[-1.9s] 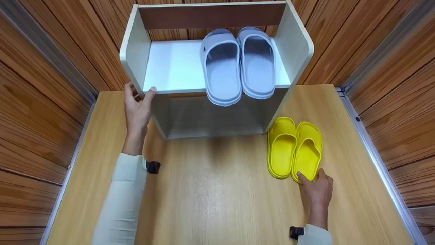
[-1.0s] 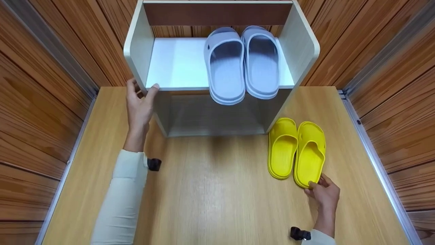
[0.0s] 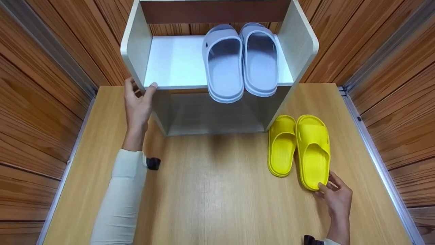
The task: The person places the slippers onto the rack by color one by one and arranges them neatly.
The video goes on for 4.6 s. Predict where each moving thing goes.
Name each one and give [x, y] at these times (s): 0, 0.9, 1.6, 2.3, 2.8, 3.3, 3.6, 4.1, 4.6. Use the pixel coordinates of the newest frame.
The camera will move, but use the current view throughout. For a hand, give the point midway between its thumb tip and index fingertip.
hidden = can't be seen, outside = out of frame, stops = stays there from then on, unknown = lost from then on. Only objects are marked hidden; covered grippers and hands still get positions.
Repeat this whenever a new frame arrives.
yellow slipper: [313, 152] [290, 156] [266, 154] [242, 148] [232, 142] [226, 134] [224, 130] [217, 118] [214, 114]
right hand: [327, 179] [313, 176] [292, 171] [268, 163] [257, 158] [249, 151] [246, 146] [235, 136] [226, 129]

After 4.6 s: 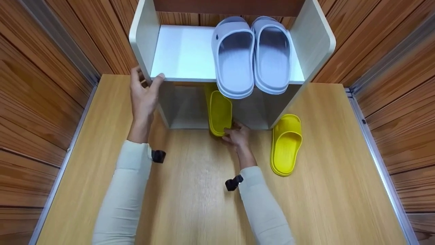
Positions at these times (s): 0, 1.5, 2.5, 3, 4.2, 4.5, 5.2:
right hand: [230, 125] [226, 128] [249, 133] [272, 139] [287, 157] [291, 159] [295, 162]

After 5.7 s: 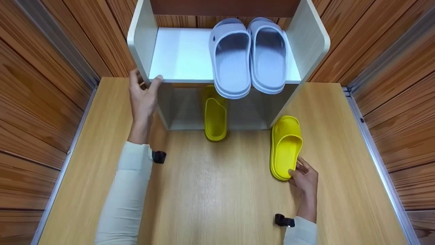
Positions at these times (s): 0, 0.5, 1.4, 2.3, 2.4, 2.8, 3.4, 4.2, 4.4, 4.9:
yellow slipper: [286, 148] [291, 150] [286, 158] [274, 156] [271, 155] [261, 147] [246, 138] [226, 127] [223, 124] [213, 119]
right hand: [298, 164] [307, 166] [306, 174] [294, 171] [292, 170] [283, 162] [268, 153] [246, 142] [242, 140] [230, 135]

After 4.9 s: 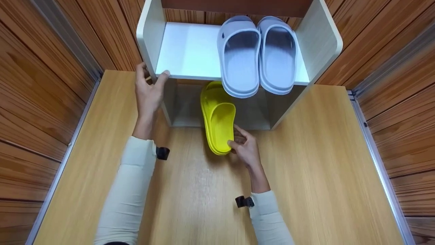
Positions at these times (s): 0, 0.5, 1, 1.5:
yellow slipper: [218, 118] [211, 115] [203, 113] [195, 112]
right hand: [234, 134] [226, 130] [217, 127] [211, 125]

